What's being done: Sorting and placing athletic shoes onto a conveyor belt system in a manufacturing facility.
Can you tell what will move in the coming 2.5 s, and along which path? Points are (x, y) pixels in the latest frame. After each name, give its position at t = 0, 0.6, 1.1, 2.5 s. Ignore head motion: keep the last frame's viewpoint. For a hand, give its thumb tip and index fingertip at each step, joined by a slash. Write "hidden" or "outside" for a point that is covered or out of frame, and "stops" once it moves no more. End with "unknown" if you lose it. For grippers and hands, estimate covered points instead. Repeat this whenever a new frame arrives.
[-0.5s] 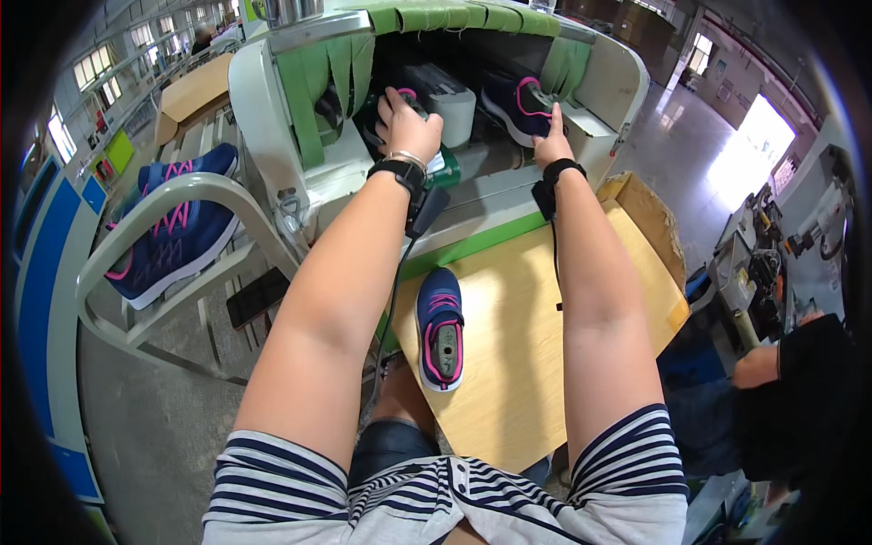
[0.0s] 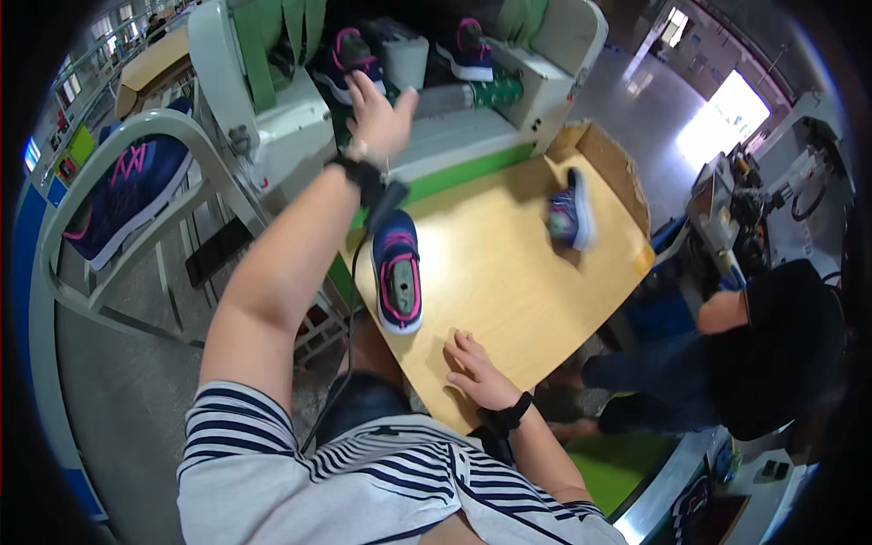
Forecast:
navy sneaker with pink laces: (570, 214) (570, 214) (567, 223) (401, 320)
left hand: (415, 98)/(354, 75) (411, 290)/(419, 259) (416, 290)/(431, 268) (422, 286)/(430, 269)
right hand: (449, 375)/(448, 342) (462, 211)/(473, 183) (561, 226)/(576, 228) (433, 320)/(442, 283)

